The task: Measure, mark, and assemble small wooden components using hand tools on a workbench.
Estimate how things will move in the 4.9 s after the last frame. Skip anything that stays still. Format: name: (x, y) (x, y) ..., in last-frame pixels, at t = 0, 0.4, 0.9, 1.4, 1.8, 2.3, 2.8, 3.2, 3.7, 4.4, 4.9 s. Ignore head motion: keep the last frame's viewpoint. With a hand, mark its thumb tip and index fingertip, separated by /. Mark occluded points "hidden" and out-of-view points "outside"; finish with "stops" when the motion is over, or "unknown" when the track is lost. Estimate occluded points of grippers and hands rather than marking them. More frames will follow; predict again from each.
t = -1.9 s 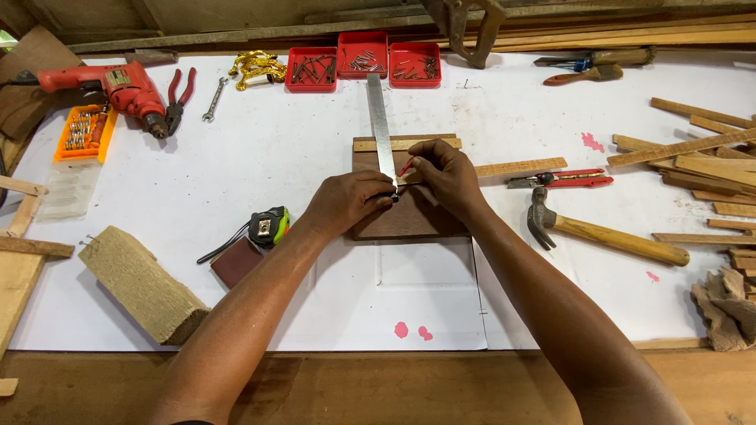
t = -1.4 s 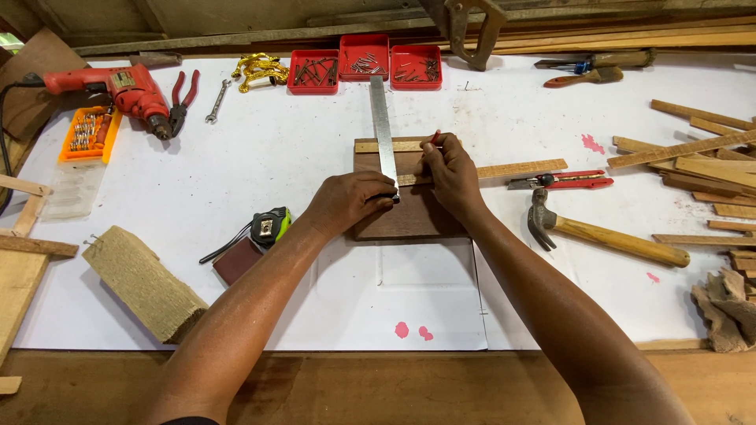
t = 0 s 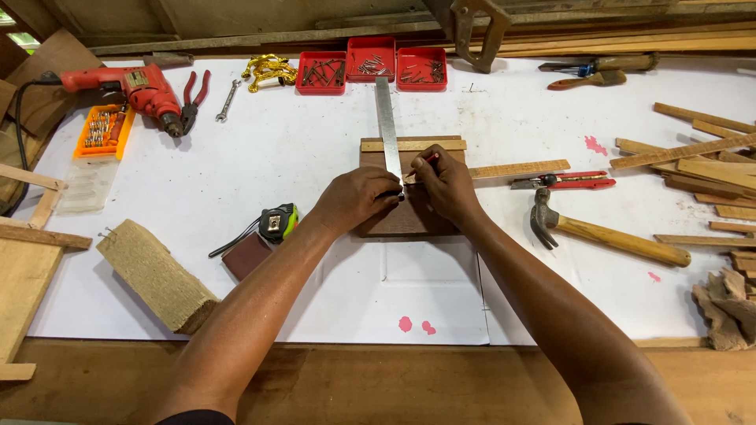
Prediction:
red pencil: (423, 164) hidden hidden hidden hidden (299, 190) stops
steel try square with black handle: (389, 138) (391, 147) (384, 142) (384, 142) (384, 142) (389, 138) (379, 127) (278, 122) (233, 142) stops
long wooden strip: (477, 172) (477, 172) (477, 172) (477, 172) (477, 172) (477, 172) (477, 172) (477, 172) (477, 172) (453, 171) (443, 169)
left hand: (396, 200)/(397, 190) (388, 215)/(382, 191) (365, 216)/(361, 185) (276, 183)/(281, 166) (312, 194)/(308, 169) (372, 202)/(376, 190) (363, 199)/(360, 178) (254, 193)/(252, 177) (209, 209)/(215, 192) (347, 196)/(351, 173) (389, 173)/(390, 168)
right hand: (416, 164)/(417, 171) (402, 192)/(404, 187) (374, 202)/(367, 191) (301, 186)/(293, 181) (323, 192)/(316, 182) (395, 204)/(394, 189) (380, 203)/(384, 181) (285, 186)/(276, 172) (231, 204)/(230, 193) (364, 196)/(359, 183) (454, 175)/(453, 164)

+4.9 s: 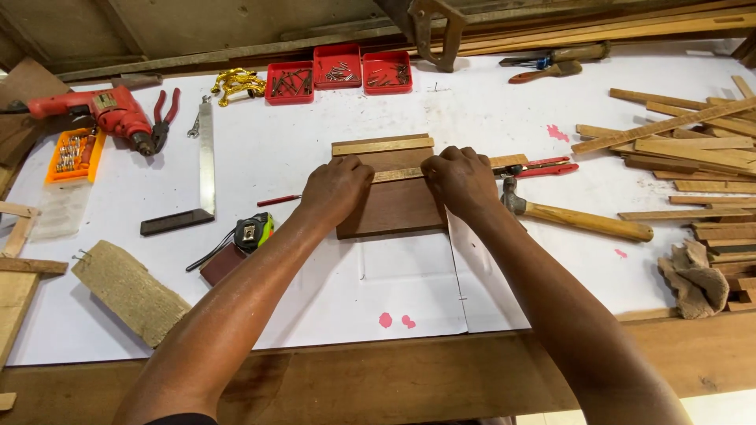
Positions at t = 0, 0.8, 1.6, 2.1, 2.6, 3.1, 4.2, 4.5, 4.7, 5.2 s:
long wooden strip: (418, 172) (389, 180) (389, 180) (389, 180) (392, 178) (347, 144) (334, 148) (332, 146) (335, 147) (326, 146)
short wooden strip: (383, 146) (375, 152) (380, 154) (389, 198) stops
left hand: (365, 181)/(366, 176) (350, 170)/(349, 158) (356, 159)/(348, 157) (364, 203)/(359, 202) (380, 184)/(373, 177) (338, 141)/(336, 142) (348, 149)/(346, 147) (351, 147)/(351, 143) (353, 150)/(352, 145) (381, 201)/(376, 183)
right hand: (428, 178)/(426, 168) (393, 165)/(397, 154) (405, 158)/(404, 151) (414, 200)/(414, 196) (447, 178)/(444, 159) (421, 143)/(423, 141) (392, 138)/(396, 135) (421, 136)/(420, 131) (422, 138)/(422, 132) (405, 173)/(406, 162)

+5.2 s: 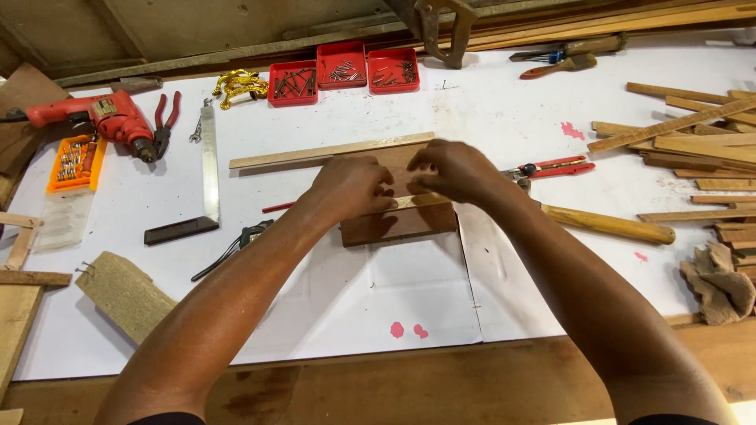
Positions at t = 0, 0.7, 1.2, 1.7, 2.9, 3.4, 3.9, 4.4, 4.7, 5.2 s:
short wooden strip: (405, 202) (432, 156) (432, 170) (433, 176) (433, 181) (437, 178) (433, 183) stops
left hand: (392, 205)/(386, 186) (420, 147)/(424, 110) (421, 140)/(420, 129) (421, 138)/(421, 130) (419, 140)/(419, 132) stops
right hand: (416, 175)/(416, 164) (433, 181)/(447, 157) (426, 185)/(438, 174) (425, 189)/(439, 178) (425, 188)/(441, 177) (436, 178)/(439, 157) (424, 188)/(433, 167) (425, 185)/(431, 166) stops

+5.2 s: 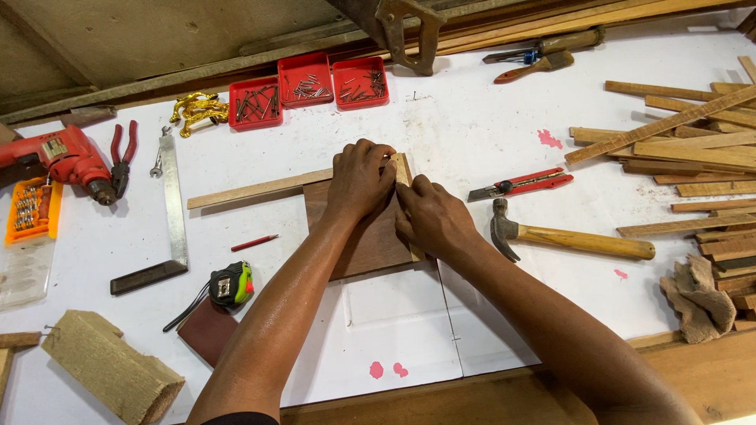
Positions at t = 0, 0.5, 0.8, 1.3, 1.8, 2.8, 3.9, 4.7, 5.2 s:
long wooden strip: (294, 182) (287, 188) (288, 206) (287, 220) (287, 214) (287, 211) (290, 211) (291, 211) (305, 213)
left hand: (392, 166)/(389, 153) (384, 166)/(383, 144) (391, 190)/(388, 175) (394, 203)/(390, 190) (391, 200)/(388, 191) (394, 201)/(391, 192) (398, 203)/(394, 193) (395, 200)/(391, 188) (374, 215)/(372, 200)
right hand: (403, 212)/(403, 189) (399, 212)/(404, 180) (399, 216)/(411, 186) (401, 228)/(415, 191) (399, 215)/(412, 190) (400, 204)/(406, 192) (403, 204)/(411, 192) (403, 204)/(411, 192) (390, 211)/(394, 189)

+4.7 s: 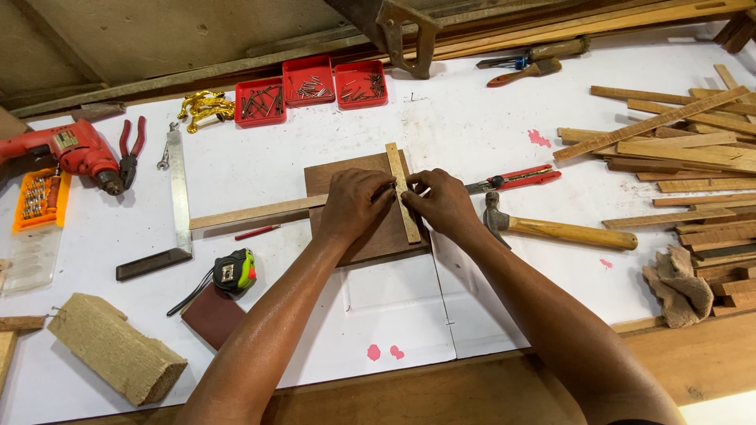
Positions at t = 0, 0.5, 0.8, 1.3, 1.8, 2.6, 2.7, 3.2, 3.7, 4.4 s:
left hand: (395, 194)/(391, 182) (375, 206)/(373, 192) (334, 234)/(333, 216) (245, 275)/(242, 258) (295, 168)/(292, 157) (346, 72)/(348, 76) (345, 71)/(348, 75) (360, 65)/(356, 63) (366, 101)/(365, 98) (371, 92)/(367, 85)
right hand: (402, 198)/(410, 187) (390, 203)/(394, 183) (342, 225)/(343, 205) (260, 262)/(256, 241) (306, 165)/(303, 148) (382, 78)/(390, 78) (381, 81)/(391, 79) (378, 70)/(387, 71) (377, 92)/(375, 87) (376, 95)/(380, 93)

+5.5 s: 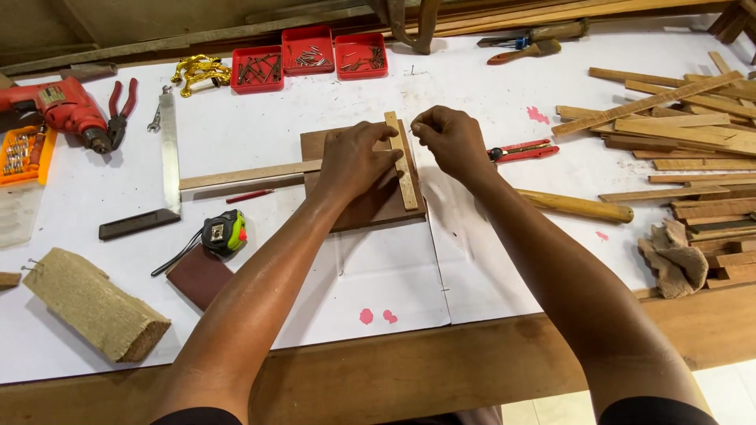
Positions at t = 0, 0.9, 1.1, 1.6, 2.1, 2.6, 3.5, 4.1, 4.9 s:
claw hammer with wooden handle: (549, 202) (549, 202) (549, 202) (549, 202) (549, 202) (549, 202) (551, 201) (458, 156) (457, 132)
small metal nail: (412, 129) (398, 149) (398, 154) (396, 152) (396, 151) hidden hidden hidden hidden
left hand: (400, 155)/(392, 135) (401, 168)/(394, 152) (403, 172)/(395, 155) (401, 170)/(394, 154) (401, 170)/(391, 154) (408, 159)/(392, 135) (505, 183)/(498, 166) (405, 173)/(395, 148) (410, 181)/(400, 153)
right hand: (413, 123)/(415, 125) (402, 145)/(404, 144) (400, 148)/(403, 147) (396, 151)/(402, 148) (399, 149)/(403, 147) (418, 149)/(417, 136) (505, 199)/(510, 190) (448, 149)/(447, 138) (449, 132)/(446, 114)

